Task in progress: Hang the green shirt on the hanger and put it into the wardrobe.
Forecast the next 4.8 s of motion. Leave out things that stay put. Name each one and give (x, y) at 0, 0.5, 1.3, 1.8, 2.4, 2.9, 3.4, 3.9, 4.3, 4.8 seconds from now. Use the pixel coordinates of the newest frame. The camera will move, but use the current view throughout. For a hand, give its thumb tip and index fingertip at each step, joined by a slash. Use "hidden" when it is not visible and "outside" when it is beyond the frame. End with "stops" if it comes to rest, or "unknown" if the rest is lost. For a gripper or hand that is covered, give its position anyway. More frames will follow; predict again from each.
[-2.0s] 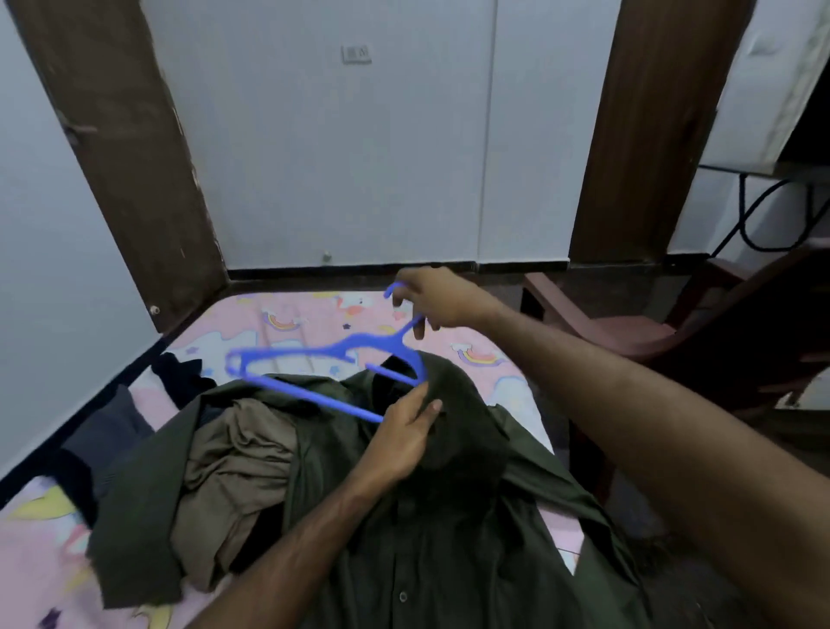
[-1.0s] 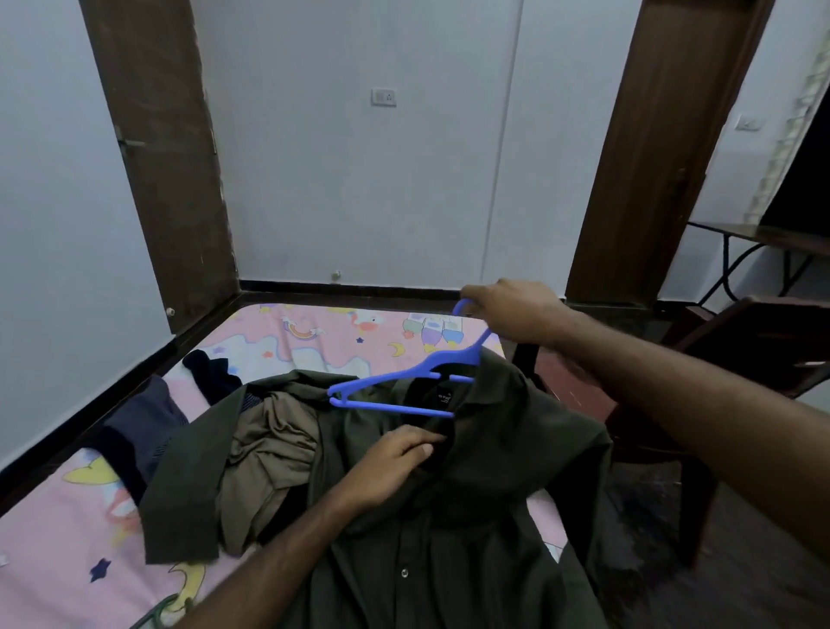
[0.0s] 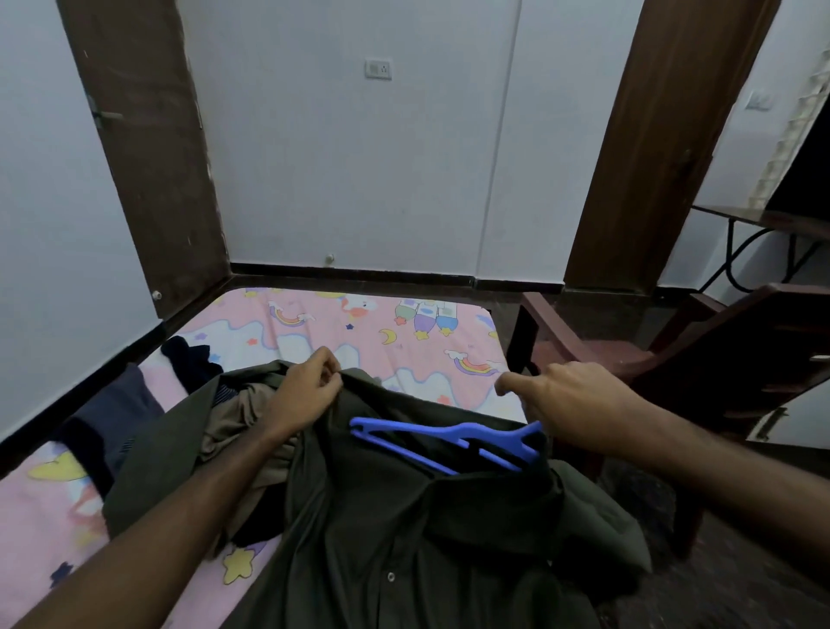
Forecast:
green button-up shirt: (409, 532) (406, 530) (412, 520) (416, 519) (406, 625) (404, 589) outside outside outside outside
blue plastic hanger: (486, 441) (493, 425) (447, 383) (459, 390) (448, 476) stops
left hand: (337, 379)/(335, 376) (333, 373)/(342, 371) (398, 346)/(402, 335) (381, 534)/(382, 509) outside outside outside outside (415, 612)/(431, 596) (431, 606)/(430, 602)
right hand: (536, 394)/(496, 379) (547, 372)/(505, 363) (469, 328)/(461, 332) (476, 428)/(471, 412) outside outside outside outside (437, 613)/(462, 602) (451, 610)/(463, 601)

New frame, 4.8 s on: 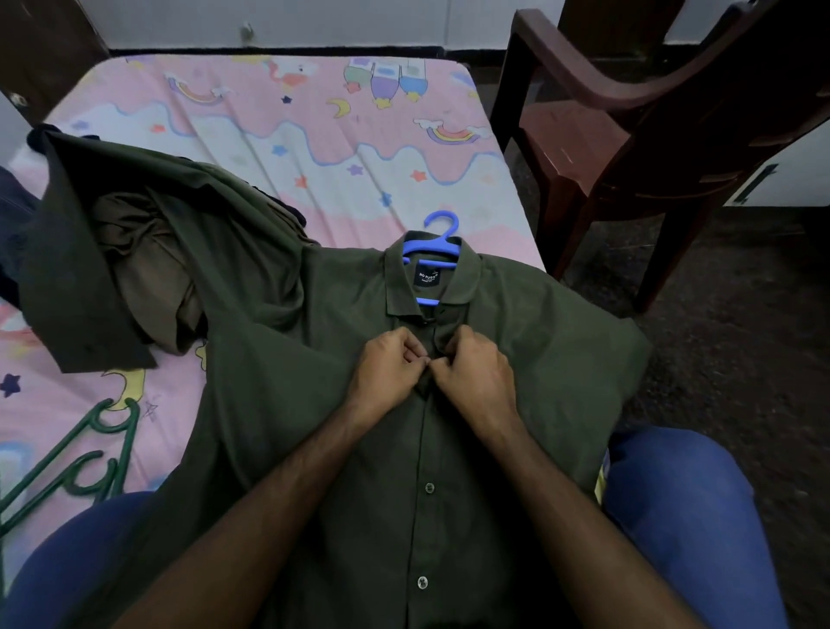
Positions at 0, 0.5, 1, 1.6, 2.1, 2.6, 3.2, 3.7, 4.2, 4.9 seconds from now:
left hand: (422, 361)/(421, 358) (424, 350)/(422, 347) (428, 343)/(422, 346) (424, 355)/(415, 347) (423, 353)/(413, 336) (412, 333)/(414, 311) (428, 309)/(426, 290) (423, 301)/(421, 305) (424, 308)/(421, 312) (420, 318)/(420, 318)
right hand: (443, 360)/(455, 352) (428, 347)/(439, 349) (428, 358)/(436, 355) (434, 363)/(428, 355) (450, 341)/(446, 337) (447, 311)/(460, 309) (459, 305)/(469, 312) (428, 320)/(439, 318) (428, 320)/(438, 316) (436, 327)/(431, 313)

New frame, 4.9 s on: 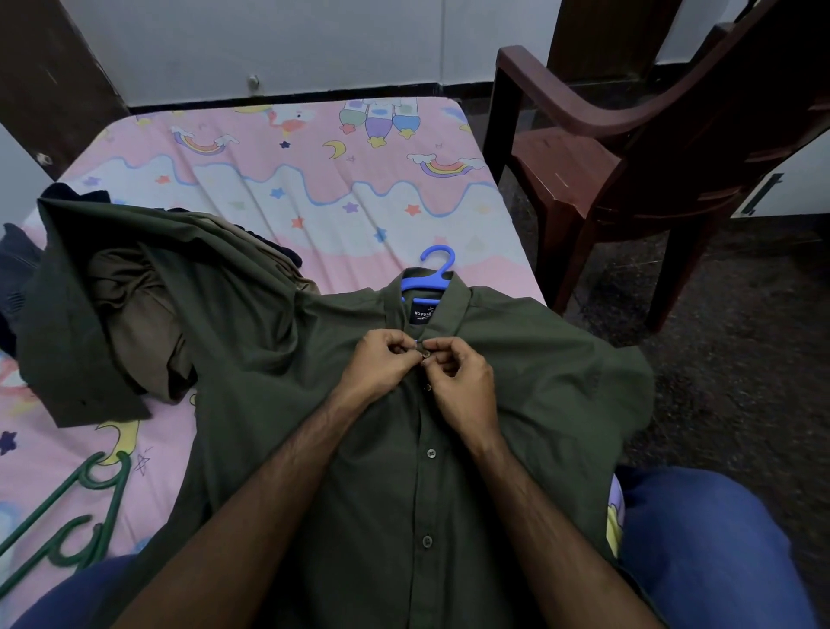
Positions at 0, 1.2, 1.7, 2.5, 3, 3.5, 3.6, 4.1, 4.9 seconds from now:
green button-up shirt: (419, 480) (443, 389) outside outside hidden hidden hidden hidden hidden
blue plastic hanger: (425, 281) (471, 113) hidden hidden hidden hidden hidden hidden hidden
left hand: (417, 354)/(417, 355) (397, 297)/(399, 234) unknown
right hand: (433, 364)/(427, 349) (501, 134)/(503, 107) unknown

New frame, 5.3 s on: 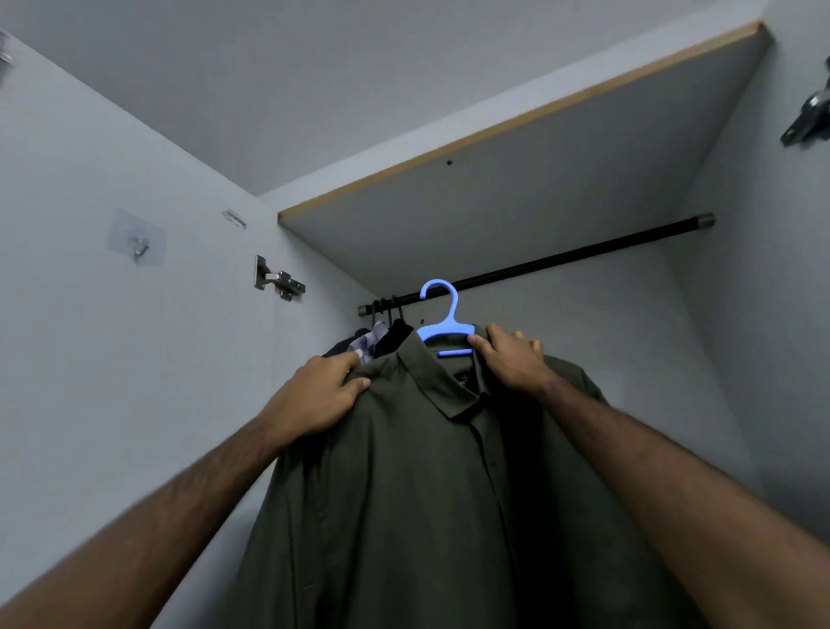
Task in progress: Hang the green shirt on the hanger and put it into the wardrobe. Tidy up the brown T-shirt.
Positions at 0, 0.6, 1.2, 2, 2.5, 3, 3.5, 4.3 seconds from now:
green button-up shirt: (447, 499) (430, 431) (408, 429) (436, 490) (462, 500) (459, 493) (449, 491) hidden
blue plastic hanger: (445, 329) (451, 337) (423, 331) (425, 335) (425, 335) (425, 335) (425, 335) hidden
left hand: (367, 377)/(360, 384) (421, 346)/(414, 348) (400, 342)/(391, 336) (417, 371)/(399, 369) (418, 398)/(396, 386) (426, 489)/(396, 441) (368, 567)/(371, 549) unknown
right hand: (473, 333)/(488, 351) (448, 344)/(457, 347) (409, 347)/(420, 343) (407, 507)/(396, 489) (463, 533)/(448, 519) (459, 604)/(450, 537) (450, 624)/(444, 566) unknown

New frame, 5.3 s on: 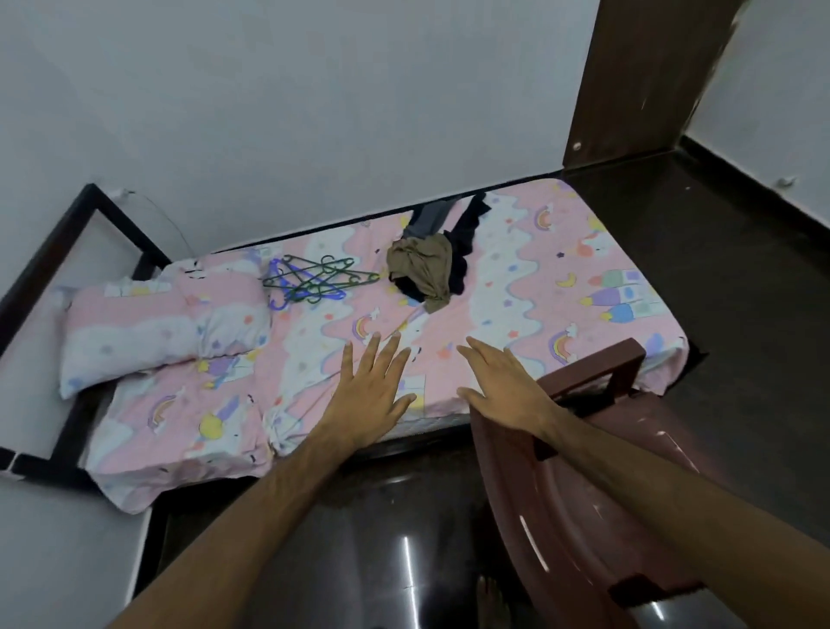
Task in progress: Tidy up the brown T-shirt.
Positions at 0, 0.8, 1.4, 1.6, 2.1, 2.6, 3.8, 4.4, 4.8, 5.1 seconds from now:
brown T-shirt with orange print: (421, 266) (421, 266) (430, 276) (428, 282) (433, 279) (411, 259) (394, 304) (396, 329) (378, 330) (372, 333)
left hand: (412, 395)/(401, 357) (391, 267)/(396, 256) (409, 251)/(418, 247) (428, 254)/(445, 255) (428, 276)/(433, 276) (368, 235)/(370, 231) (354, 225)/(361, 227) (352, 265)/(358, 262) (346, 237)/(338, 240) (351, 248)/(349, 244)
right hand: (461, 387)/(462, 343) (437, 289)/(455, 272) (450, 294)/(462, 294) (443, 301)/(453, 299) (427, 294)/(427, 296) (361, 238)/(351, 228) (369, 332)/(383, 329) (355, 272)/(350, 267) (334, 288)/(347, 291) (338, 265)/(346, 274)

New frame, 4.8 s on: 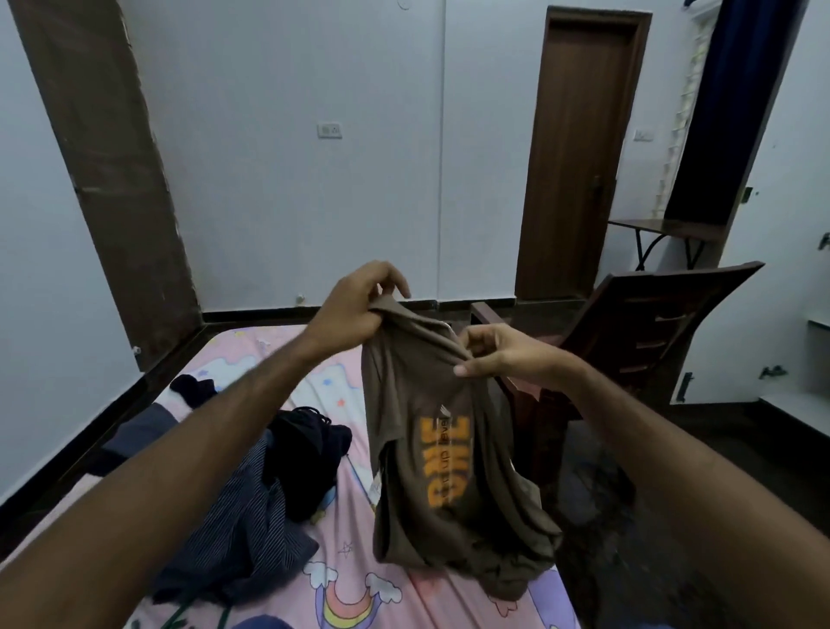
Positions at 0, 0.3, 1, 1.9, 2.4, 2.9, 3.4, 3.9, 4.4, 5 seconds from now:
brown T-shirt with orange print: (447, 454) (439, 481) (454, 455) (497, 539) (479, 535) (491, 369) (464, 282) (429, 330) (450, 347) (418, 435)
left hand: (375, 311)/(404, 296) (400, 315)/(409, 297) (433, 372)/(429, 364) (454, 531)/(459, 527) (392, 519)/(396, 514) (419, 267)/(406, 265) (313, 85)/(311, 44) (252, 89)/(267, 57) (311, 152)/(310, 182) (306, 326)/(320, 308)
right hand: (454, 376)/(458, 366) (417, 347)/(428, 354) (463, 320)/(491, 326) (575, 484)/(563, 465) (531, 534)/(528, 508) (568, 252)/(569, 236) (596, 42)/(634, 55) (578, 89)/(571, 96) (582, 93)/(543, 114) (493, 335)/(493, 327)

